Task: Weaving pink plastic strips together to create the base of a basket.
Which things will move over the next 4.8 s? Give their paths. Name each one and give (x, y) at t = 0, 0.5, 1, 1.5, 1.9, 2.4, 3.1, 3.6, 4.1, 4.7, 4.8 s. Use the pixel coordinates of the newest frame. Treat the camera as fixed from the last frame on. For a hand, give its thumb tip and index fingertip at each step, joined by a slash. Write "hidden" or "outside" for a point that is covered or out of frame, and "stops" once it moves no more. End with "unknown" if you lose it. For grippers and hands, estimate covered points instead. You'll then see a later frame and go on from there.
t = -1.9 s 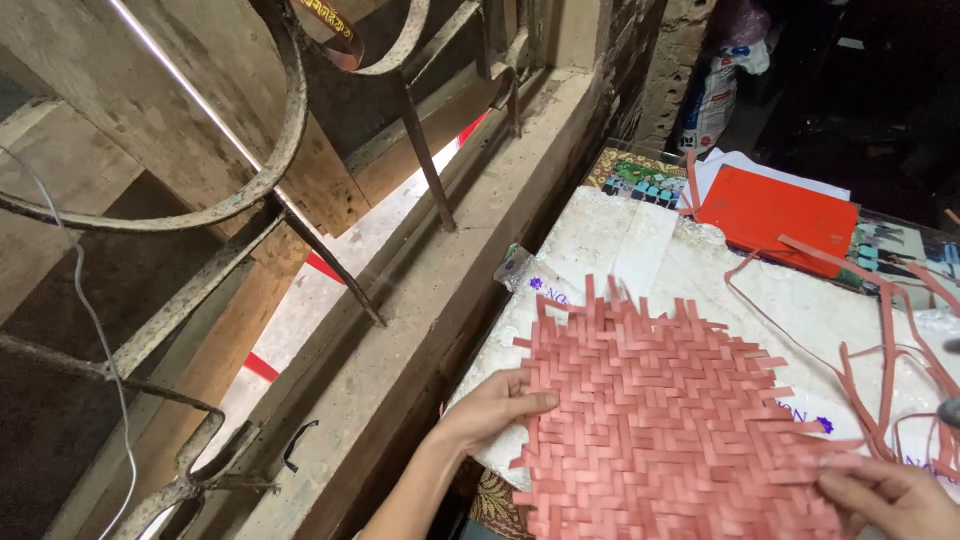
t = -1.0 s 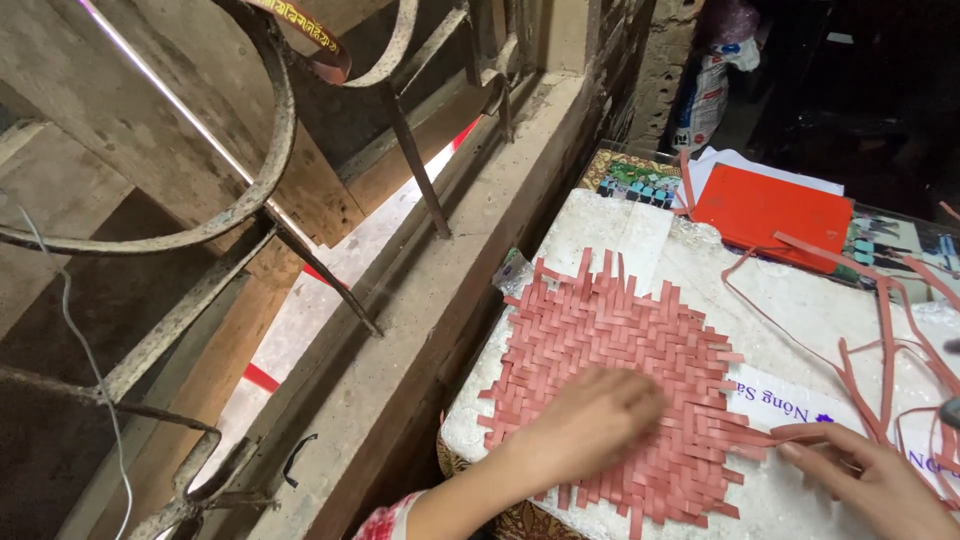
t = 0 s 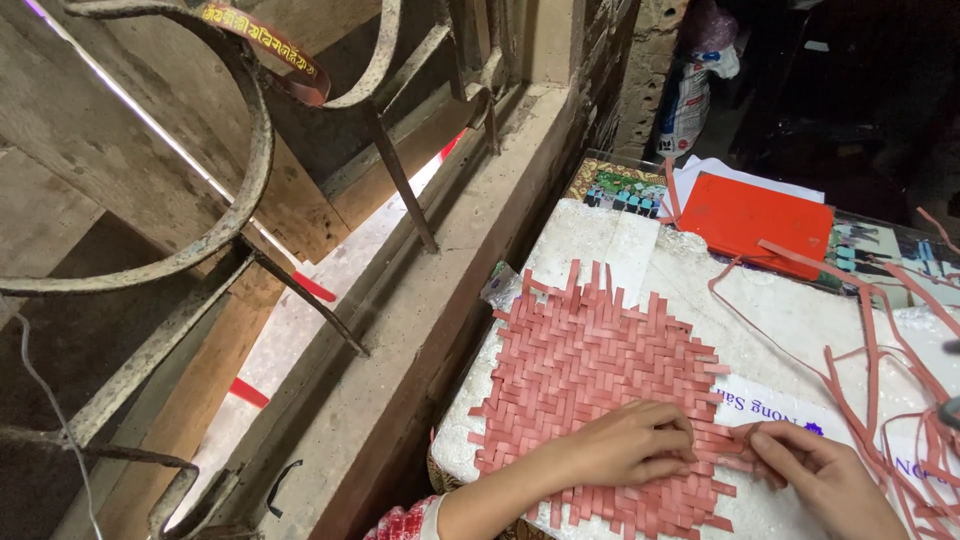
left hand: (683, 475)/(689, 462) (683, 470)/(685, 458) (651, 488)/(690, 457) (705, 519)/(714, 473) (703, 507)/(709, 479) (698, 525)/(707, 470) (699, 534)/(694, 460) (697, 519)/(694, 469) outside/(679, 447) (700, 530)/(677, 450) (684, 506)/(677, 451)
right hand: (755, 436)/(735, 441) (764, 435)/(748, 443) (779, 452)/(750, 449) (754, 457)/(749, 446) (753, 456)/(748, 448) (754, 475)/(741, 462) (766, 456)/(749, 421) (755, 446)/(745, 426) (740, 469)/(729, 433) (743, 460)/(737, 422) (743, 458)/(732, 422)

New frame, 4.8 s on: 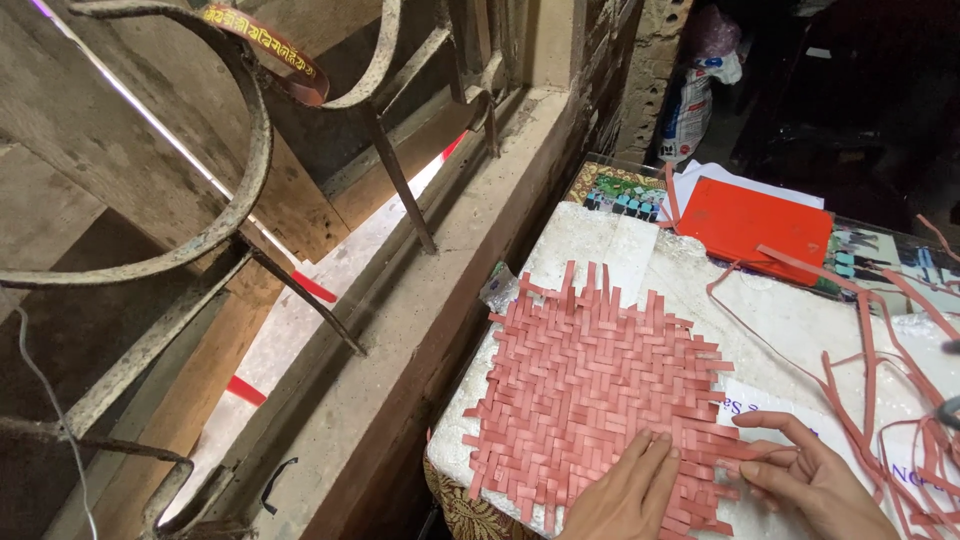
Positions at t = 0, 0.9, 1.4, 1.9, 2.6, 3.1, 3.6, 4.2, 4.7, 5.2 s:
woven pink basket base: (597, 405) (595, 405) (594, 415) (605, 441) (604, 436) stops
left hand: (683, 507)/(676, 452) (690, 518)/(682, 489) outside/(680, 512) outside/(750, 528) (597, 416)/(580, 312) (602, 415)/(582, 319) (601, 417)/(579, 315) (600, 414)/(605, 340) (600, 409)/(579, 306) (598, 408)/(570, 302)
right hand: (742, 461)/(732, 425) (725, 462)/(728, 432) (747, 498)/(740, 465) (828, 434)/(793, 426) (622, 420)/(655, 357) (621, 420)/(658, 355) (619, 419)/(654, 361) (702, 380)/(716, 345) (714, 384)/(716, 390) (736, 375)/(734, 379)

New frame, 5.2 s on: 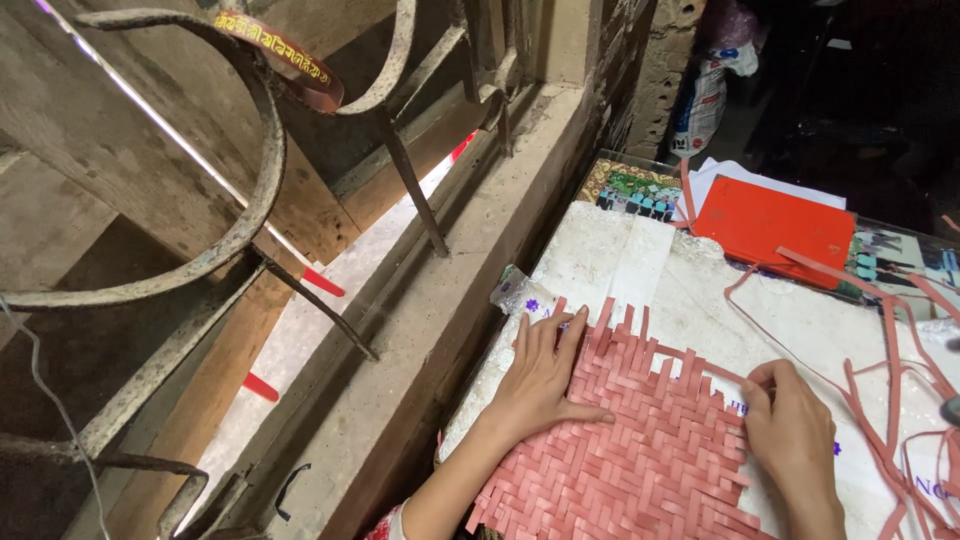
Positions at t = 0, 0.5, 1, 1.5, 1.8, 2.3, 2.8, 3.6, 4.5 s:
pink plastic strip: (663, 349) (660, 350) (740, 374) (820, 397) stops
left hand: (613, 419)/(584, 310) (546, 329)/(553, 299) (585, 346)/(592, 331) (592, 337)/(605, 342) (580, 364)/(602, 375) (605, 374)/(594, 386) (599, 374)/(612, 360) (607, 361)/(609, 352) (604, 361)/(608, 358)
right hand: (755, 386)/(753, 389) (749, 378)/(749, 374) (841, 412)/(832, 415) (774, 402)/(790, 378) (626, 406)/(626, 360) (619, 393)/(621, 359) (748, 391)/(751, 388) (622, 380)/(619, 381) (599, 376)/(603, 375)

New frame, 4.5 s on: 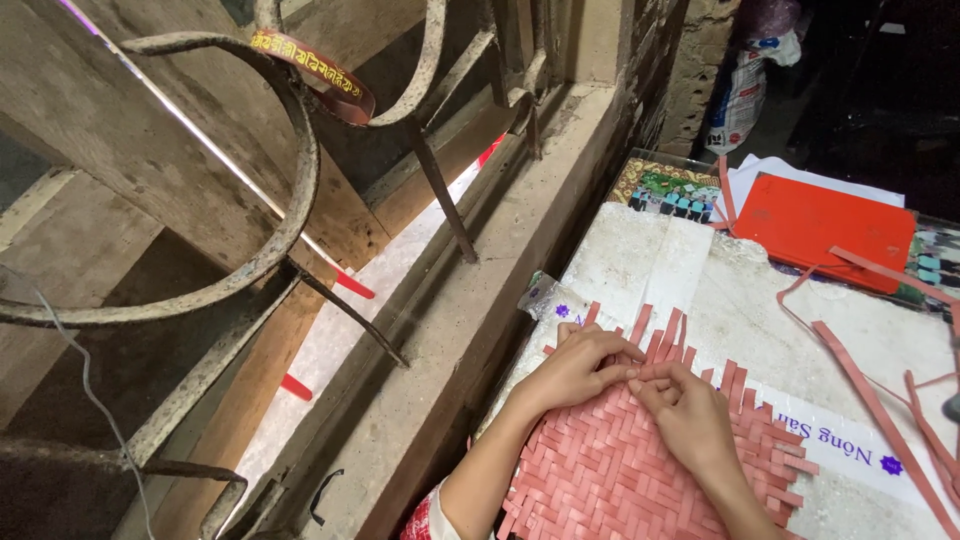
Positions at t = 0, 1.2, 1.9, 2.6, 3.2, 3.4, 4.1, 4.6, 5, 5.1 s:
left hand: (638, 369)/(642, 366) (635, 361)/(629, 338) (620, 357)/(608, 348) (616, 355)/(610, 342) stops
right hand: (632, 385)/(636, 383) (634, 380)/(633, 365) (640, 369)/(633, 366) (625, 380)/(628, 372) (628, 376)/(622, 371) (625, 368)/(629, 368) (632, 358)/(634, 355) (629, 360)/(621, 355) (627, 372)/(636, 369) (629, 362)/(628, 361)

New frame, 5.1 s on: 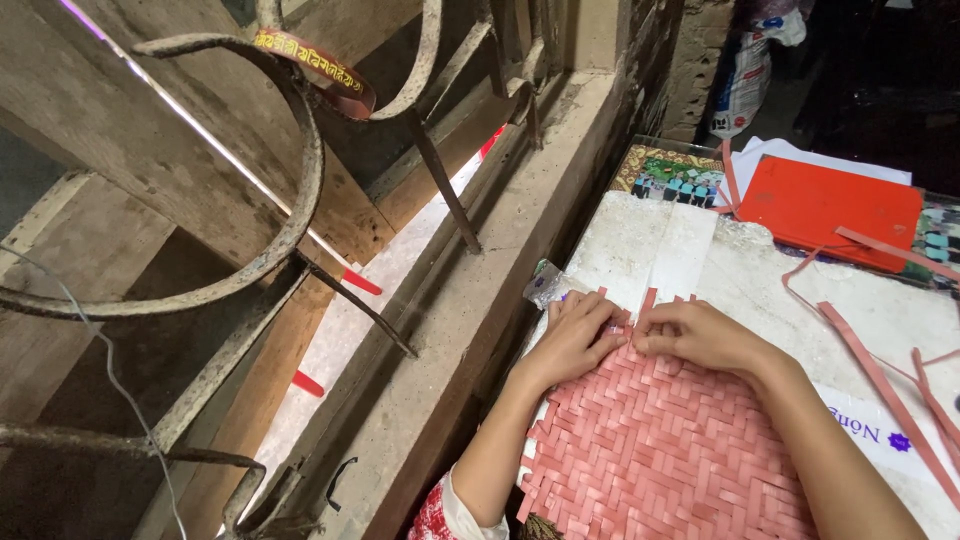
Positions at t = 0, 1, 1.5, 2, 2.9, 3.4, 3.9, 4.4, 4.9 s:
left hand: (622, 343)/(619, 327) (592, 293)/(595, 282) (599, 301)/(594, 297) (597, 316)/(593, 274) (601, 315)/(598, 276) (602, 321)/(602, 284) (602, 321)/(602, 283) stops
right hand: (636, 347)/(635, 346) (649, 371)/(641, 361) (654, 367)/(642, 322) (676, 318)/(668, 304) (654, 326)/(666, 316) (647, 370)/(634, 365) (635, 383)/(642, 381) (648, 374)/(651, 371) (654, 374)/(653, 372)

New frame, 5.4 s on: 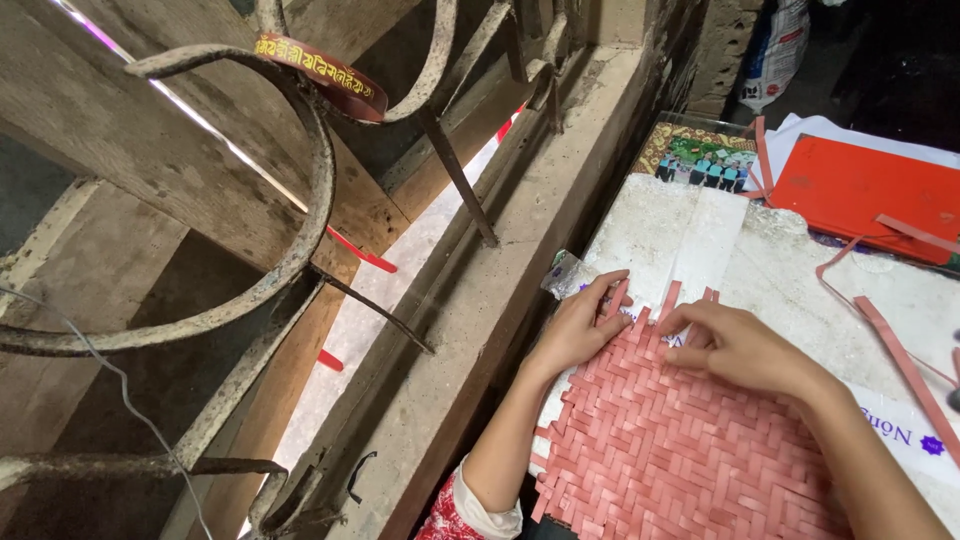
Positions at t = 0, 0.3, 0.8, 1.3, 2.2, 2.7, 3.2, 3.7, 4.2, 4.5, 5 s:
left hand: (630, 316)/(629, 273) (627, 314)/(626, 271) (640, 334)/(664, 330) (653, 357)/(686, 342) (667, 358)/(671, 356) (663, 364)/(669, 364) (665, 372)/(668, 372) (665, 376)/(673, 368) (679, 403)/(694, 362) (680, 402)/(701, 374) (673, 399)/(696, 375)
right hand: (663, 356)/(656, 340) (677, 347)/(664, 332) (677, 406)/(681, 353) (678, 405)/(677, 358) (680, 404)/(673, 360) (691, 430)/(668, 387) (729, 387)/(732, 340) (731, 380)/(732, 330) (731, 384)/(728, 350) (723, 377)/(717, 389) (705, 379)/(697, 370)

